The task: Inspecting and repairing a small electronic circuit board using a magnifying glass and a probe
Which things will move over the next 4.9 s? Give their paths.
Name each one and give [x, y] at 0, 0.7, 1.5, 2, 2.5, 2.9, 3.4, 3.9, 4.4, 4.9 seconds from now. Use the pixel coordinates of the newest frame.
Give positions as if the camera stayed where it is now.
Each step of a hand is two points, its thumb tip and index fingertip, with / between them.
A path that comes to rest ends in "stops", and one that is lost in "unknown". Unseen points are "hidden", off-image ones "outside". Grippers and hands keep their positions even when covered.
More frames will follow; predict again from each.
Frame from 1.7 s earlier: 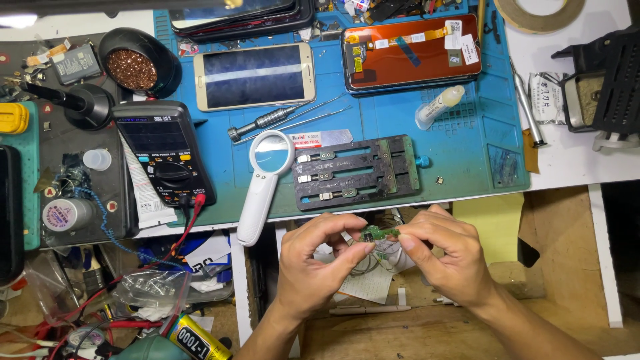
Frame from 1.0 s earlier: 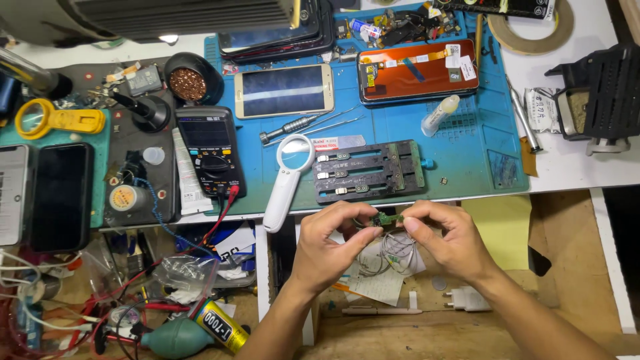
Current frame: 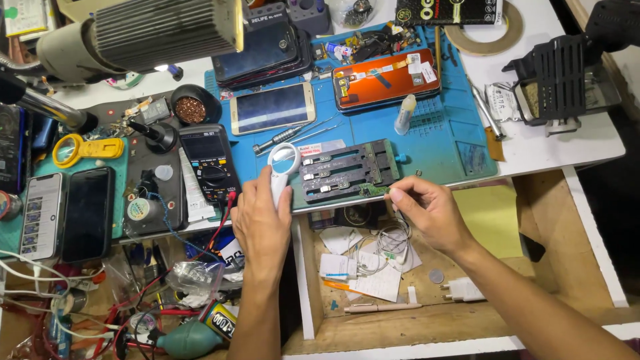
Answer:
small green circuit board: [374, 190] [374, 188] [374, 186] [381, 189] [376, 196] [374, 208] [372, 213] [371, 219] [375, 222] [376, 224]
white magnifying glass: [278, 183] [356, 211] [356, 216] [354, 223] [329, 238] [338, 236] [319, 217] [321, 211] [324, 217] [325, 215]
left hand: [287, 189]/[268, 168] [364, 215]/[359, 194] [360, 220]/[359, 201] [357, 230]/[353, 209] [358, 249]/[320, 212] [359, 217]/[349, 218] [353, 216]/[338, 208] [360, 217]/[341, 206] [367, 225]/[344, 211] [365, 226]/[344, 211]
right hand: [392, 191]/[386, 199] [393, 192]/[390, 198] [392, 192]/[387, 192] [398, 192]/[393, 193] [395, 197]/[389, 203] [388, 203]/[382, 214] [380, 209]/[385, 228] [385, 209]/[387, 231] [390, 208]/[390, 229] [391, 209]/[390, 232]

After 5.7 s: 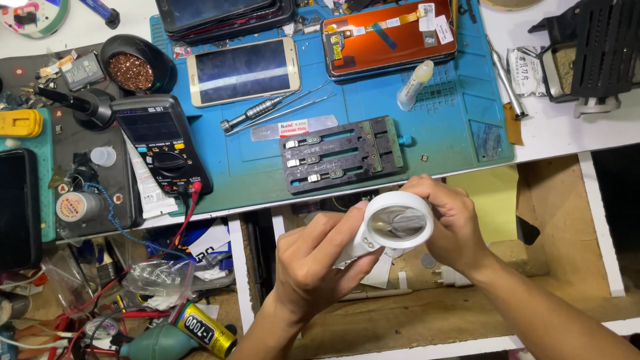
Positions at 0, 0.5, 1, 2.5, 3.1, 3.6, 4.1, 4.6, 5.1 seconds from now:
small green circuit board: [382, 209] [385, 199] [384, 203] [390, 209] [389, 211] [388, 212] [392, 229] [396, 246] [383, 236]
white magnifying glass: [360, 245] [359, 254] [359, 258] [357, 260] [358, 261] [361, 263] [344, 254] [328, 250] [313, 211]
left hand: [377, 241]/[363, 206] [376, 247]/[360, 215] [378, 255]/[360, 219] [374, 258]/[357, 224] [374, 259]/[358, 224] [376, 265]/[360, 224] [361, 240]/[348, 219] [351, 237]/[336, 220] [349, 222]/[333, 198]
right hand: [403, 202]/[398, 209] [409, 197]/[402, 208] [408, 197]/[406, 214] [416, 202]/[405, 215] [414, 205]/[403, 217] [412, 206]/[401, 219] [403, 211]/[397, 228] [391, 211]/[395, 240] [388, 218]/[387, 244]

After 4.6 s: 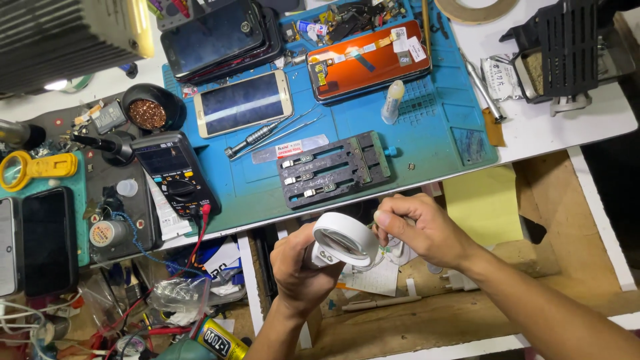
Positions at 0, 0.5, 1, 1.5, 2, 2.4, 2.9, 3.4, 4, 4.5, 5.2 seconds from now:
small green circuit board: [385, 249] [372, 240] [360, 231] [362, 222] [366, 198] [376, 200] stops
white magnifying glass: [322, 256] [308, 221] [311, 220] [294, 225] [350, 249] [355, 258] [355, 264] stops
left hand: [343, 243]/[327, 228] [341, 229]/[326, 209] [346, 232]/[329, 208] [307, 229]/[308, 214] [374, 252]/[355, 218] [376, 254]/[354, 224] [374, 266]/[353, 230] stops
right hand: [377, 216]/[385, 244] [375, 223]/[378, 248] [375, 225]/[380, 246] [382, 218]/[382, 236] [399, 204]/[393, 216] [398, 201]/[398, 214] [396, 201]/[395, 215] stops

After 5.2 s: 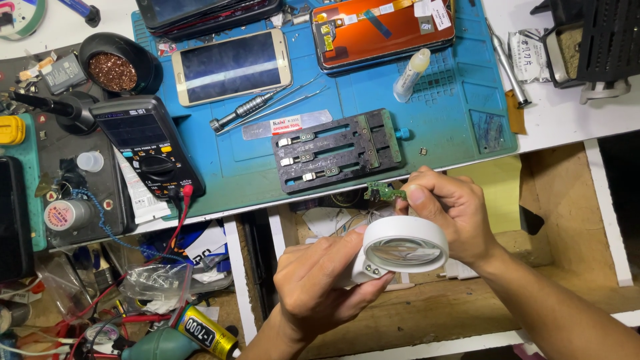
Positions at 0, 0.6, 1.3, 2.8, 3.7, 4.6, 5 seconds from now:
small green circuit board: [385, 192] [373, 209] [356, 224] stops
white magnifying glass: [366, 270] [299, 230] [313, 230] stops
left hand: [388, 269]/[366, 230] [351, 229]/[317, 224] [367, 227]/[356, 221] stops
right hand: [410, 192]/[404, 211] [397, 207]/[394, 224] [377, 227]/[380, 233] stops

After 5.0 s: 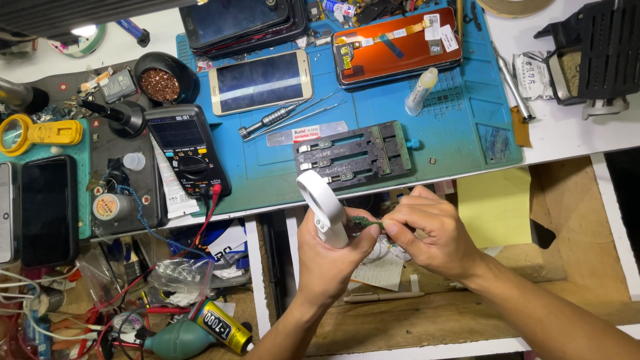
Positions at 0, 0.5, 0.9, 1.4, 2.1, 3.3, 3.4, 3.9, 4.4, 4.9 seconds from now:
small green circuit board: [365, 222] [369, 220] [369, 216] [369, 217] [369, 216] [368, 218] [368, 218] [371, 218] [380, 203] [391, 189]
white magnifying glass: [328, 224] [327, 222] [324, 223] [321, 222] [324, 223] [324, 225] [324, 225] [324, 227] [310, 237] [374, 249]
left hand: [378, 227]/[365, 218] [378, 228]/[362, 215] [372, 228]/[344, 218] [373, 228]/[342, 218] [373, 229]/[344, 218] [371, 230]/[347, 218] [372, 231]/[346, 217] [372, 231]/[350, 219] [335, 239]/[308, 214] [394, 244]/[375, 216]
right hand: [384, 225]/[387, 234] [389, 218]/[393, 238] [386, 223]/[391, 239] [383, 227]/[384, 237] [386, 225]/[389, 239] [384, 227]/[388, 241] [384, 227]/[388, 241] [388, 224]/[391, 246] [399, 210]/[395, 231] [410, 203]/[406, 212]

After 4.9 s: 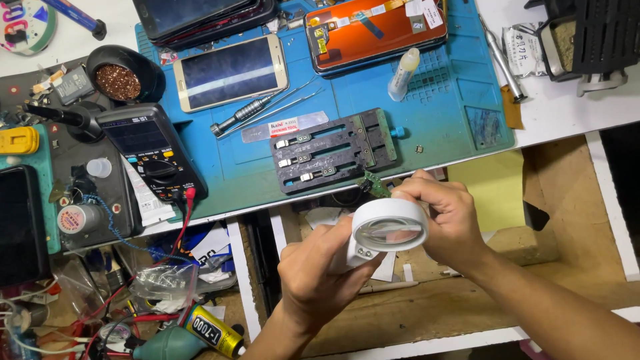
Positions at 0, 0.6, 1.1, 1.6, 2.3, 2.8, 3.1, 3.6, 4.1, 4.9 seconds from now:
small green circuit board: [376, 185] [375, 186] [375, 185] [374, 186] [373, 187] [373, 186] [373, 187] [372, 187] [412, 142] [372, 184]
white magnifying glass: [358, 254] [358, 267] [357, 268] [358, 270] [357, 271] [358, 271] [358, 272] [358, 273] [197, 213] [243, 191]
left hand: [380, 247]/[357, 219] [384, 256]/[361, 228] [384, 255]/[360, 228] [384, 256]/[362, 229] [386, 259]/[359, 231] [387, 260]/[360, 231] [386, 260]/[362, 232] [389, 261]/[360, 233] [224, 202]/[193, 191] [259, 196]/[223, 172]
right hand: [396, 200]/[393, 209] [395, 195]/[387, 210] [395, 196]/[385, 210] [394, 196]/[384, 211] [393, 196]/[385, 210] [393, 196]/[385, 210] [393, 196]/[383, 211] [393, 197]/[385, 211] [431, 156]/[417, 169] [392, 190]/[388, 209]

